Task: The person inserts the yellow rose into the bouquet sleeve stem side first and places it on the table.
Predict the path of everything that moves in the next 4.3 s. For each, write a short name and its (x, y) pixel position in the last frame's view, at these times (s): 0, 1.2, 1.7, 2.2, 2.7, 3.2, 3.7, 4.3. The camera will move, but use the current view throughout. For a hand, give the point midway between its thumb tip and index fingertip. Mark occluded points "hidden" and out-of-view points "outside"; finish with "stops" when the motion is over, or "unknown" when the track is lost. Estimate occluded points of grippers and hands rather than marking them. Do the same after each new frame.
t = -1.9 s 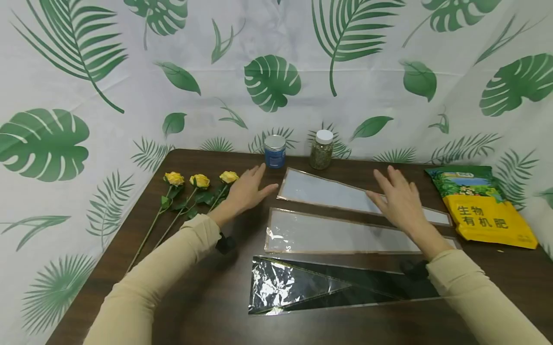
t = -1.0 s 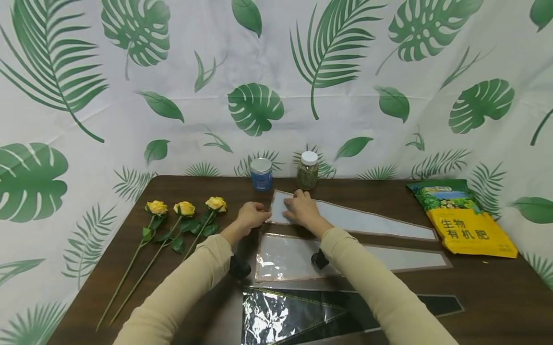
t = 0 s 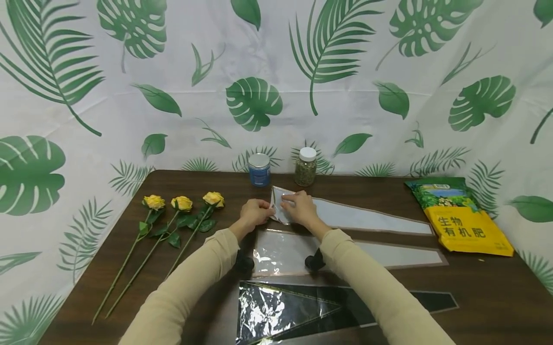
yellow rose: (202, 219) (202, 219) (202, 219) (202, 219) (202, 219) (202, 219) (189, 225) (211, 212)
left hand: (276, 210) (281, 211) (272, 210) (273, 207) (244, 205) (190, 231) (195, 236) (216, 225)

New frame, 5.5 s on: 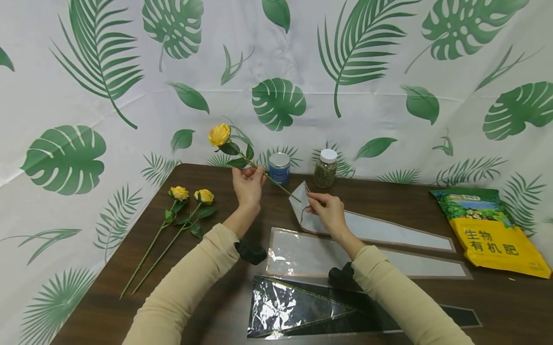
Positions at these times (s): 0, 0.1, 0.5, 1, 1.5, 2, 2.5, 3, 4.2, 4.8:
yellow rose: (245, 158) (247, 160) (246, 163) (247, 167) (250, 169) (254, 175) (258, 179) (270, 189) (282, 196) (290, 202)
pale blue-white bouquet sleeve: (360, 226) (360, 226) (360, 229) (358, 227) (336, 246) (353, 234) (352, 234) (352, 221) stops
left hand: (259, 164) (261, 166) (261, 170) (263, 176) (268, 178) (268, 179) (265, 179) (277, 192) (270, 186) (273, 189)
right hand: (310, 196) (309, 196) (308, 195) (302, 192) (301, 189) (289, 190) (289, 189) (291, 186) stops

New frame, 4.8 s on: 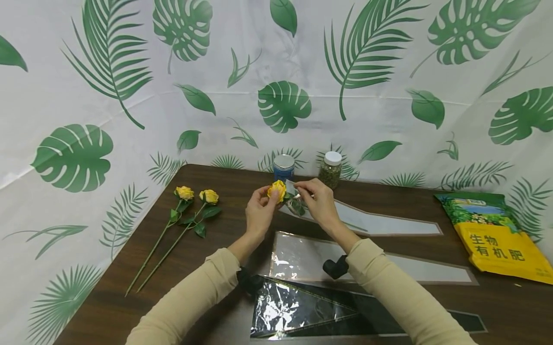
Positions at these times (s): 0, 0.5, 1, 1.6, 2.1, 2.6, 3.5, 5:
yellow rose: (296, 203) (299, 209) (302, 211) (304, 212) (317, 213) (322, 213) stops
pale pink-gray bouquet sleeve: (332, 258) (332, 258) (332, 258) (332, 258) (332, 258) (332, 258) (332, 258) (367, 255)
left hand: (278, 190) (285, 199) (292, 200) (301, 210) (295, 206) (296, 203) (267, 220) (294, 247)
right hand: (299, 186) (296, 189) (299, 188) (297, 188) (336, 217) (342, 216) (339, 219) (298, 236)

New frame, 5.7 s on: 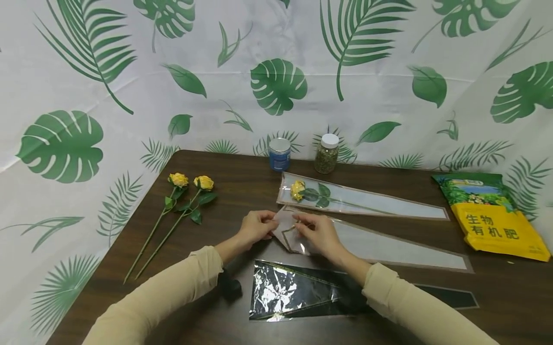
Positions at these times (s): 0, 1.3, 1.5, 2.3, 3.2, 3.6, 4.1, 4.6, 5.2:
yellow rose: (190, 204) (189, 205) (190, 206) (232, 158) (242, 167) (255, 183) (254, 187) (260, 191) (267, 203)
left hand: (282, 221) (181, 219) (185, 220) (236, 172) (255, 179) (267, 193) (265, 190) (271, 192) (280, 208)
right hand: (297, 221) (301, 217) (302, 217) (302, 216) (299, 213) (296, 209) (296, 208) (296, 207) (296, 203)

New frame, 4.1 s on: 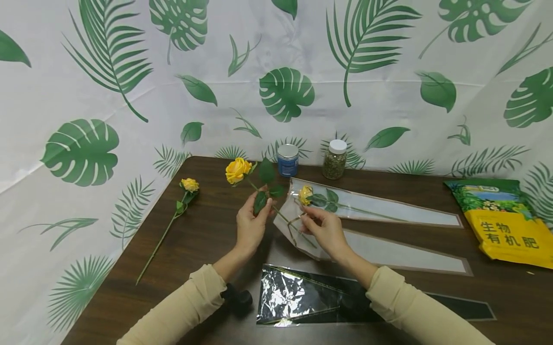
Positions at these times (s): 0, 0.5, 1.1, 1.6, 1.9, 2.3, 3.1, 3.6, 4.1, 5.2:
yellow rose: (262, 192) (268, 196) (275, 208) (278, 205) (280, 203) (285, 204) (289, 208) (293, 212) (301, 220) (301, 225)
pale pink-gray bouquet sleeve: (367, 249) (368, 250) (369, 244) (368, 244) (368, 243) (367, 240) (367, 239) (367, 234) (367, 233) (370, 239)
left hand: (272, 195) (278, 197) (287, 213) (278, 208) (278, 203) (285, 210) (282, 205) (275, 202) (284, 208) (288, 214)
right hand: (303, 213) (303, 212) (303, 208) (305, 205) (304, 204) (303, 203) (303, 203) (306, 201) (303, 201) (298, 209)

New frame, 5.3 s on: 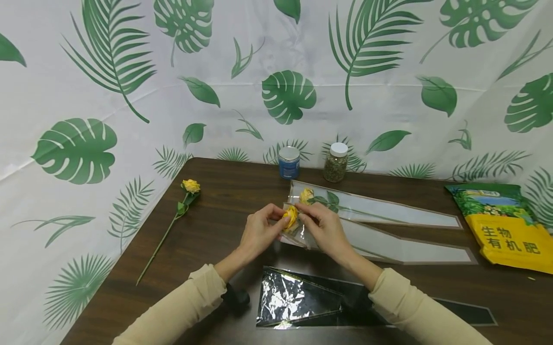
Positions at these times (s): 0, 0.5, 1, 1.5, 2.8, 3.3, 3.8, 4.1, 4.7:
yellow rose: (302, 227) (307, 229) (317, 228) (321, 237) (326, 239) (327, 235) stops
left hand: (291, 217) (296, 219) (293, 220) (293, 234) (289, 241) (275, 239) (253, 278) (266, 288) (292, 283)
right hand: (300, 210) (301, 208) (322, 218) (347, 243) (349, 243) (352, 239) (305, 291) (304, 287) (301, 269)

